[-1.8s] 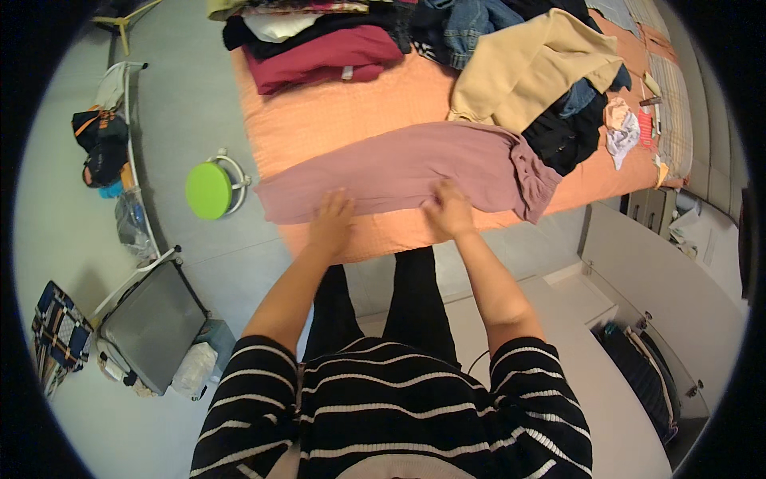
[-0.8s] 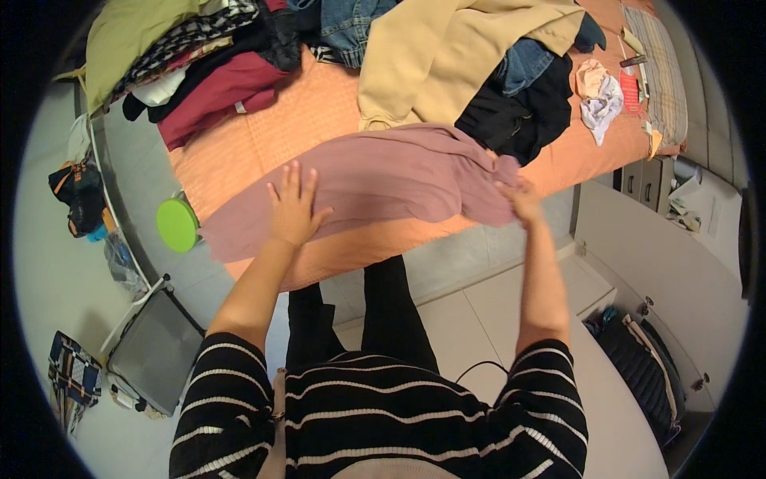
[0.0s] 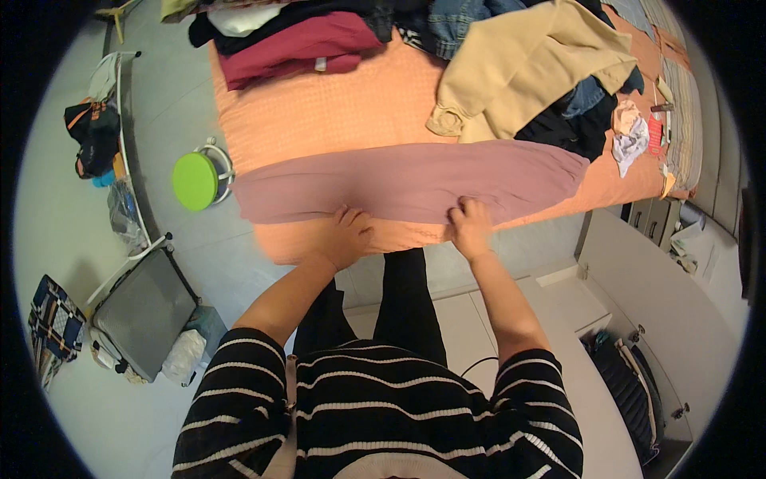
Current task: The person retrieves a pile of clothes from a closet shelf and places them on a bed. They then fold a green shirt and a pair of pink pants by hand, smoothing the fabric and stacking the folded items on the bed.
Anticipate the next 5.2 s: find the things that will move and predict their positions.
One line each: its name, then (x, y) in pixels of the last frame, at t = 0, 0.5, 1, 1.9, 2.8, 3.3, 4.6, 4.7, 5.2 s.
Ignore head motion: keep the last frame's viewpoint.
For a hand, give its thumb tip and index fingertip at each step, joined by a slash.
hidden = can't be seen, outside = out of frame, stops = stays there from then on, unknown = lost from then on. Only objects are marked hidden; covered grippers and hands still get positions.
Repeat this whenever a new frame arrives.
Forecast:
pink pants: (409, 181) (386, 183) (364, 187) (348, 185) (344, 185) (347, 186) (448, 176) (445, 175) (454, 180)
left hand: (368, 240)/(372, 228) (281, 205)/(287, 209) (259, 214)/(260, 211) (248, 200)/(254, 201) (249, 207)/(245, 202) (251, 198)/(257, 194) (331, 183)/(324, 177) (331, 184)/(325, 177) (370, 206)/(364, 170)
right hand: (451, 224)/(451, 214) (348, 215)/(344, 207) (308, 208)/(309, 194) (253, 180)/(252, 170) (240, 178)/(243, 169) (237, 216)/(228, 198) (406, 187)/(426, 179) (435, 192)/(454, 190) (551, 182)/(548, 180)

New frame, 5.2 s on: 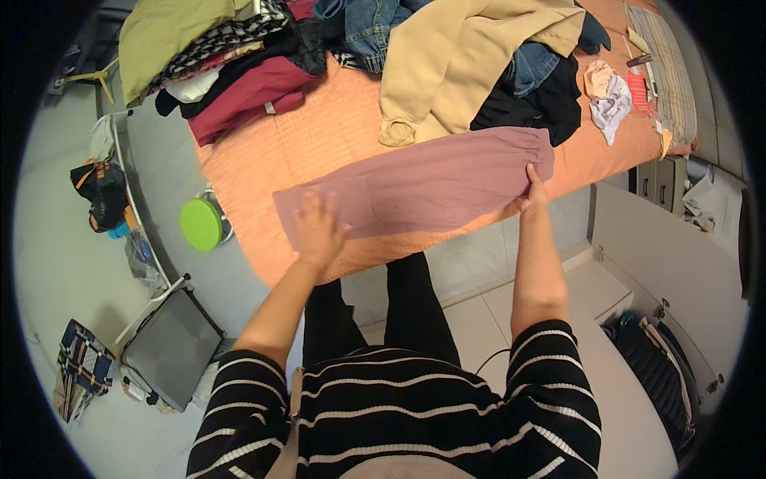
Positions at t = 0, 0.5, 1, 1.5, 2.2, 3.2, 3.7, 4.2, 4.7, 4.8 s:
pink pants: (419, 186) (377, 203) (330, 213) (332, 208) (264, 203) (163, 21) outside outside (166, 13) (166, 13)
beige pants: (464, 54) (464, 54) (464, 54) (464, 54) (464, 54) (464, 54) (464, 54) (464, 54) (450, 37) (451, 37)
left hand: (343, 227)/(329, 196) (321, 195)/(349, 191) (305, 223)/(303, 212) (304, 221)/(286, 217) (230, 222)/(236, 201) (156, 32)/(146, 17) (198, 20)/(192, 2) (204, 8)/outside (324, 149)/(301, 107) (330, 143)/(310, 104)
right hand: (525, 164)/(524, 163) (373, 242)/(387, 205) (338, 243)/(347, 240) (357, 210)/(378, 196) (278, 211)/(287, 182) (167, 16)/outside (197, 22)/outside (361, 53)/(384, 14) (483, 37)/(487, 35) (454, 68)/(459, 62)

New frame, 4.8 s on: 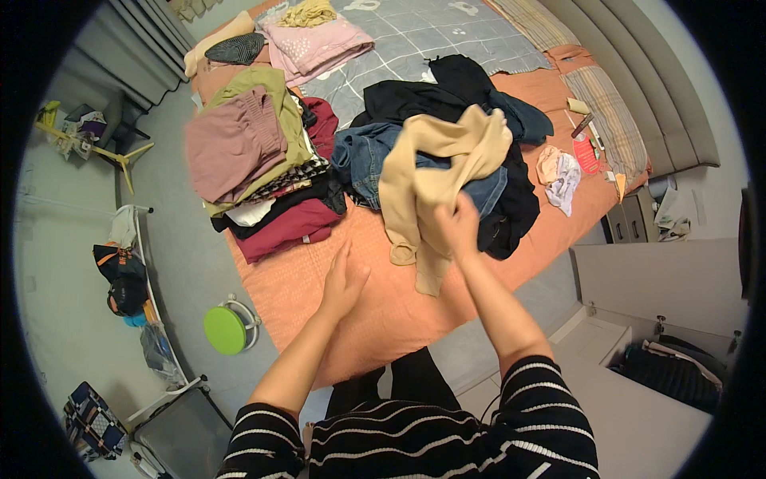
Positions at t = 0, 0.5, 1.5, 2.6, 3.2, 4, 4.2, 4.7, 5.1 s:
beige pants: (437, 180) (387, 316) (449, 277) (402, 373) (528, 307) (371, 331) (384, 331) (367, 430) (390, 338)
left hand: (367, 267)/(349, 239) (396, 321)/(388, 278) (462, 321)/(471, 286) outside/(151, 322) (331, 316)/(250, 227) outside/(219, 358) (335, 425)/(274, 331) (401, 442)/(387, 363) (384, 420)/(378, 359)
right hand: (442, 209)/(444, 203) (409, 346)/(396, 332) (446, 368)/(527, 253) unknown

